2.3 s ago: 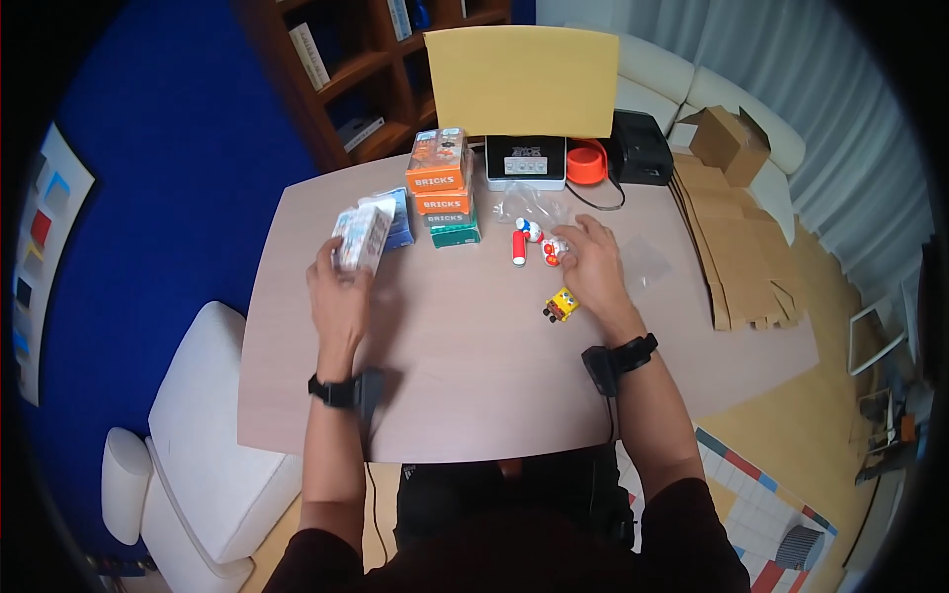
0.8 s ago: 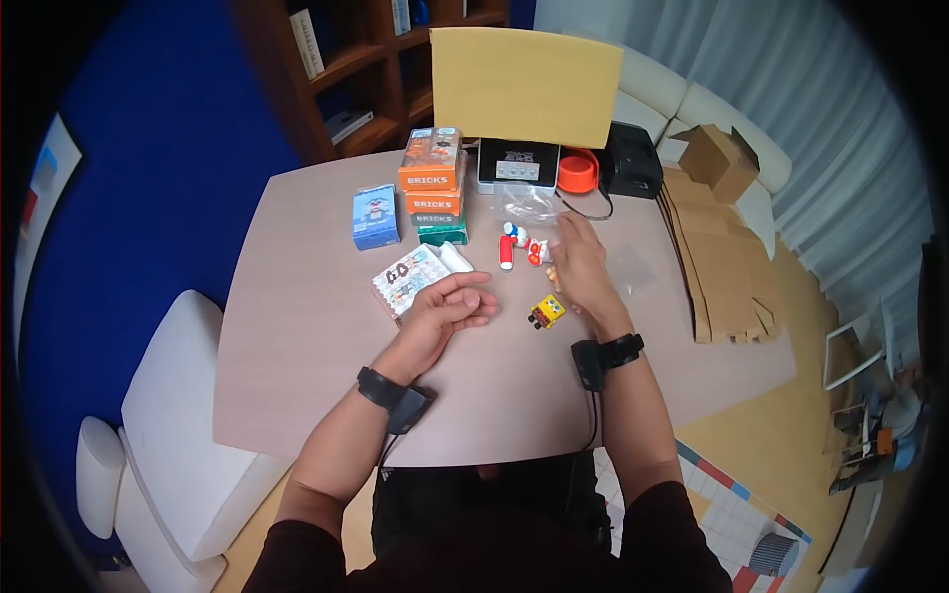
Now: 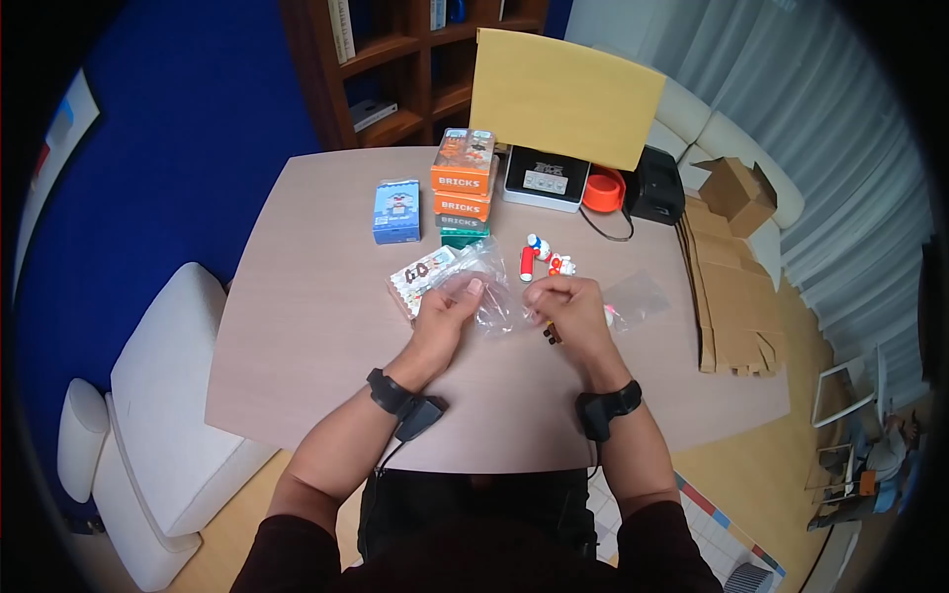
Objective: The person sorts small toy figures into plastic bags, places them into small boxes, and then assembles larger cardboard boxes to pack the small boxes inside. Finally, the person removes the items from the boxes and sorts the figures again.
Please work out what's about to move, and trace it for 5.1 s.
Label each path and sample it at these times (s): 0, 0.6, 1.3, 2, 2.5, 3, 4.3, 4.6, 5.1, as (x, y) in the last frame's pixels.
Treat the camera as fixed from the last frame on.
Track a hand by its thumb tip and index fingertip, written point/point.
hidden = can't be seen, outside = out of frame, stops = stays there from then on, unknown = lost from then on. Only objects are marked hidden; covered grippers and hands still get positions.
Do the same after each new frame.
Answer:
clear plastic bag: (492, 292) (491, 316) (500, 333) (506, 346) (494, 347) (498, 347) (502, 334) (501, 334) (510, 329)
white and red cat figure: (560, 265) (558, 282) (545, 280) (527, 299) (521, 307) (516, 309) (501, 353) (502, 348) (509, 340)
left hand: (483, 289)/(494, 279) (492, 304)/(501, 292) (506, 321)/(505, 306) (516, 330)/(515, 316) (494, 301)/(504, 322) (503, 309)/(514, 307) (491, 295)/(511, 285) (486, 286)/(512, 278) (501, 309)/(513, 308)
right hand: (530, 302)/(524, 299) (556, 302)/(545, 280) (541, 295)/(538, 257) (530, 310)/(524, 280) (529, 321)/(518, 291) (527, 316)/(514, 292) (537, 296)/(523, 272) (538, 309)/(522, 285) (540, 295)/(536, 272)

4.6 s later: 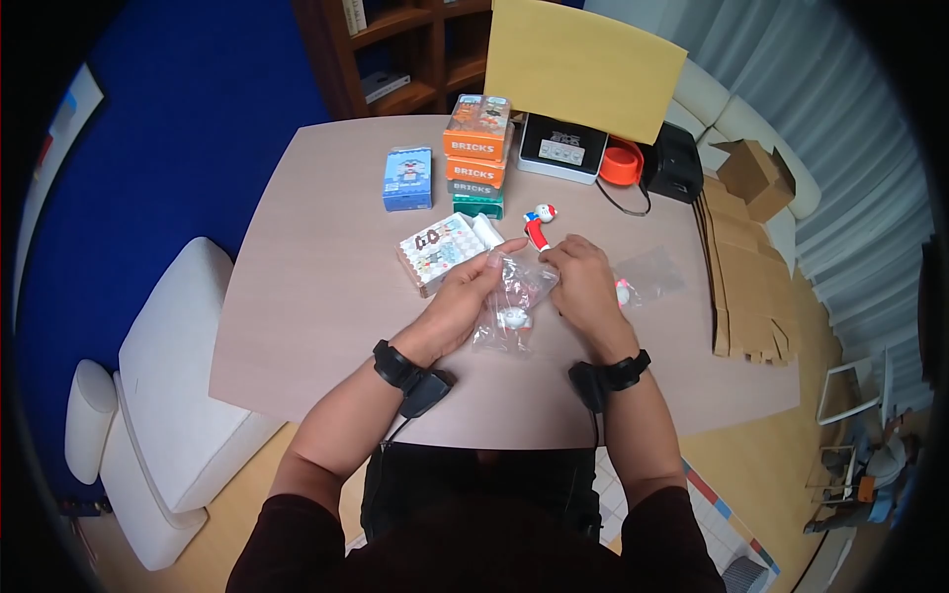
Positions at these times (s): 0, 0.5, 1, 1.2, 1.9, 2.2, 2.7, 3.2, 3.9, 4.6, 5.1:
clear plastic bag: (513, 304) (523, 299) (516, 288) (514, 294) (508, 309) (512, 308) (507, 312) (514, 303) (507, 281) (515, 287) (515, 303)
white and red cat figure: (513, 319) (521, 311) (520, 289) (514, 297) (505, 329) (506, 326) (500, 335) (501, 328) (513, 307) (518, 315) (511, 330)
red and white toy sneaker: (537, 236) (554, 243) (564, 250) (565, 247) (548, 261) (529, 271) (520, 296) (520, 298) (500, 278) (510, 280) (513, 291)
yellow SpongeBob figure: (569, 304) (569, 304) (569, 304) (569, 304) (569, 304) (569, 304) (569, 304) (569, 304) (569, 304) (573, 276) (637, 240)
left hand: (498, 254)/(526, 247) (514, 278)/(526, 277) (523, 290)/(531, 273) (517, 298)/(526, 272) (528, 309)/(529, 269) (527, 295)/(529, 266) (509, 269)/(534, 270) (521, 275)/(526, 243) (522, 300)/(524, 261) (518, 280)/(530, 278) (527, 298)/(532, 277)
right hand: (552, 280)/(536, 256) (554, 265)/(550, 242) (565, 255)/(568, 242) (569, 252)/(568, 239) (558, 262)/(549, 248) (547, 274)/(537, 262) (542, 285)/(533, 274) (547, 289)/(539, 271) (626, 253)/(621, 231) (568, 289)/(559, 267) (649, 227)/(634, 209)

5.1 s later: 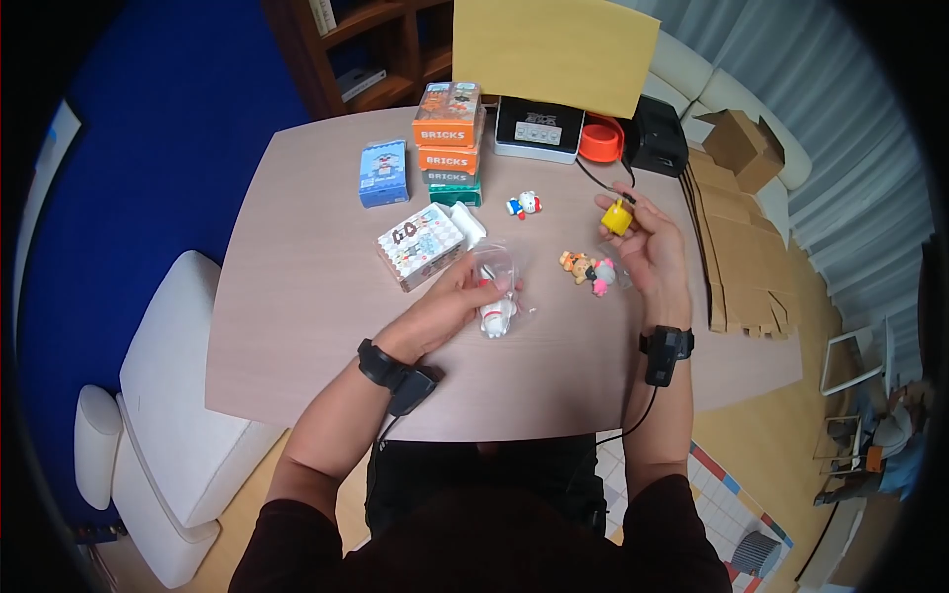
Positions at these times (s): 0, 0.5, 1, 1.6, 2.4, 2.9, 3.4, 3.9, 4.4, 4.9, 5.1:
white patterned BRICKS box: (420, 243) (420, 243) (420, 243) (420, 243) (420, 243) (420, 243) (420, 243) (420, 243) (433, 231) (451, 252) (463, 255)
clear plastic bag: (497, 291) (504, 299) (505, 304) (500, 299) (500, 287) (506, 281) (518, 268) (499, 269) (535, 239) (542, 227) (534, 229)
white and red cat figure: (495, 319) (484, 323) (487, 328) (489, 324) (486, 311) (489, 304) (497, 303) (483, 284) (516, 248) (522, 228) (512, 231)
red and white toy sneaker: (491, 279) (498, 298) (495, 304) (489, 288) (486, 266) (488, 263) (490, 260) (495, 259) (538, 220) (551, 205) (543, 209)
yellow SpongeBob figure: (617, 216) (549, 250) (520, 266) (524, 278) (509, 269) (513, 280) (516, 282) (510, 272) (562, 257) (570, 242) (563, 246)
left hand: (508, 284)/(514, 263) (500, 269)/(521, 287) (498, 269)/(515, 291) (517, 304)/(518, 260) (498, 268)/(506, 253) (489, 253)/(510, 248) (506, 272)/(514, 257) (509, 289)/(497, 238) (463, 245)/(442, 193) (453, 291)/(469, 228) (463, 293)/(482, 219)
right hand: (633, 203)/(615, 185) (551, 242)/(548, 228) (524, 254)/(523, 237) (528, 267)/(525, 252) (538, 272)/(514, 244) (554, 249)/(538, 232) (563, 239)/(553, 229) (523, 271)/(507, 231) (552, 226)/(547, 208) (565, 217)/(562, 199) (558, 220)/(556, 198)

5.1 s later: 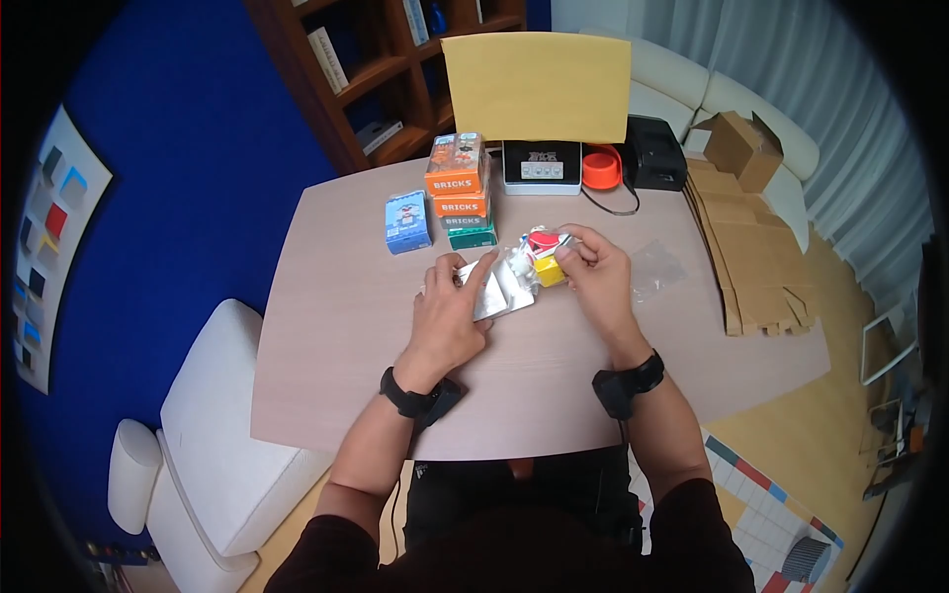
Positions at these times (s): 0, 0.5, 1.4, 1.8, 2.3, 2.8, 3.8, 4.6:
white patterned BRICKS box: (482, 291) (483, 278) (487, 284) (491, 285) (490, 281) (490, 276) (494, 282) (457, 144)
clear plastic bag: (540, 259) (533, 260) (525, 277) (523, 271) hidden hidden hidden hidden
red and white toy sneaker: (546, 240) (538, 244) (523, 261) hidden hidden hidden hidden hidden
yellow SpongeBob figure: (549, 270) (540, 272) (525, 285) hidden hidden hidden hidden hidden
left hand: (483, 324)/(493, 256) (494, 306)/(489, 235) (497, 307)/(507, 248) (499, 309)/(511, 248) (506, 310)/(485, 237) (507, 302)/(477, 236) (519, 313)/(489, 246) (491, 124)/(446, 120)
right hand: (559, 248)/(557, 229) (553, 254)/(550, 233) (538, 270)/(530, 257) (534, 281)/(528, 262) (538, 268)/(546, 234) (514, 286)/(506, 252) (514, 291)/(508, 255) (641, 266)/(637, 240)

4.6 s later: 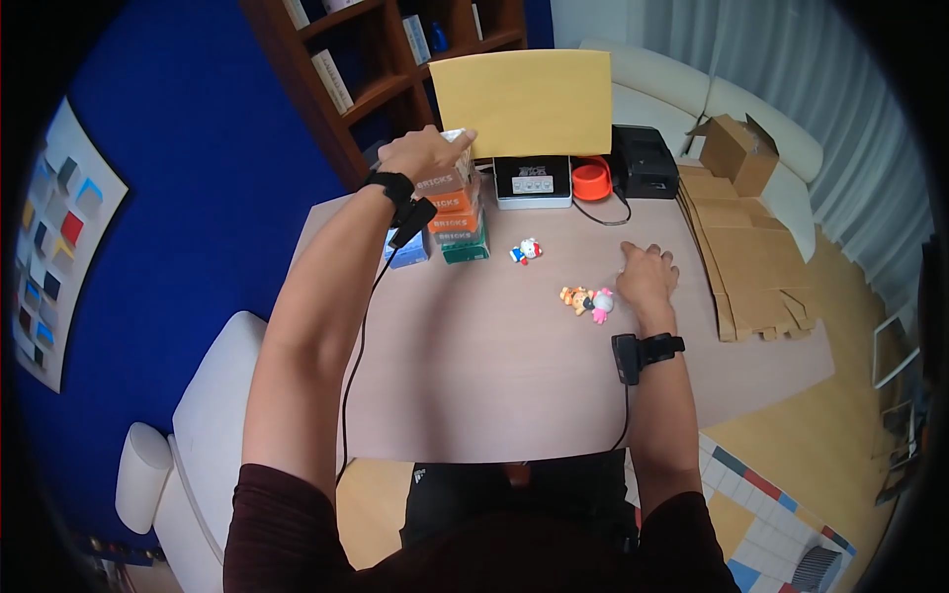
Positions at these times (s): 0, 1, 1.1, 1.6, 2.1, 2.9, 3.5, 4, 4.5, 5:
clear plastic bag: hidden (487, 281) (475, 275) (482, 289) (493, 297) (486, 291) (491, 308) (498, 314) (493, 331) (494, 351)
orange and tan animal figure: (577, 299) hidden hidden (556, 290) (552, 266) (494, 300) (518, 285) (525, 266) (510, 278) (506, 290)
left hand: (476, 142)/(437, 140) (490, 297)/(502, 284) (472, 285)/(486, 276) (480, 292)/(487, 282) (486, 303)/(494, 290) (484, 296)/(468, 264) (490, 317)/(498, 286) (495, 311)/(489, 290) (501, 318)/(500, 300) (501, 319)/(506, 294)
right hand: (631, 274)/(627, 249) (517, 286)/(518, 284) (542, 274)/(545, 263) (559, 305)/(556, 284) (564, 283)/(549, 258) (515, 314)/(495, 280) (532, 288)/(516, 268) (538, 277)/(532, 246) (525, 293)/(514, 258) (525, 299)/(507, 267)

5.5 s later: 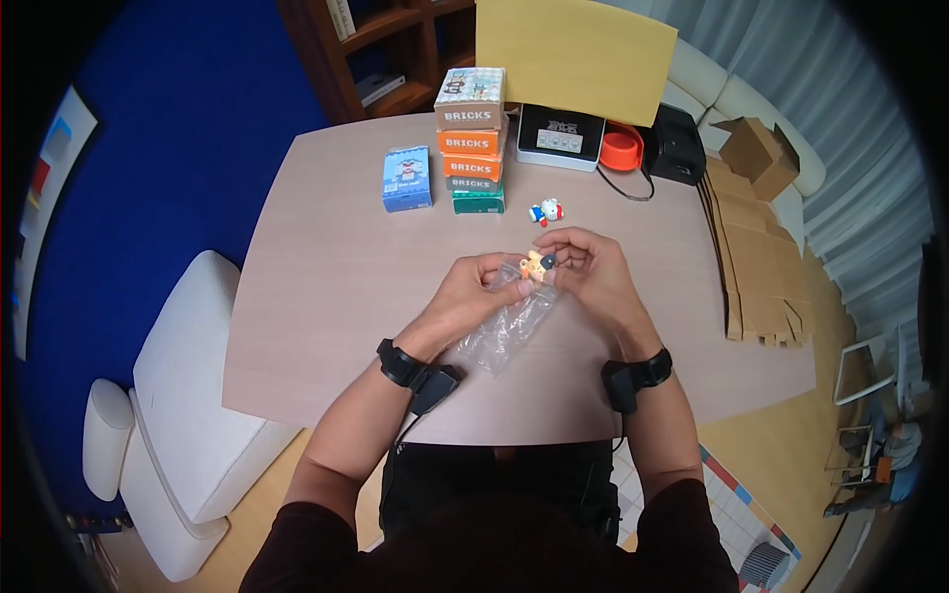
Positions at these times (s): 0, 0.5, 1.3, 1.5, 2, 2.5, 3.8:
clear plastic bag: (506, 322) (498, 325) (513, 279) (503, 256) (510, 279) (515, 307) (505, 302)
orange and tan animal figure: (535, 267) (517, 306) (524, 275) (512, 256) (504, 305) (500, 330) (503, 330)
pink and white figure: (605, 290) (605, 290) (605, 290) (605, 290) (594, 255) (561, 256) (508, 289)
left hand: (533, 287)/(534, 268) (520, 262)/(541, 257) (510, 256)/(527, 259) (487, 231)/(515, 231) (509, 257)/(523, 250) (534, 295)/(539, 274) (505, 247)/(533, 241)
right hand: (548, 274)/(535, 246) (532, 288)/(520, 272) (590, 243)/(582, 229) (618, 264)/(619, 244) (591, 263)/(591, 247) (562, 259)/(554, 236) (520, 287)/(517, 269)

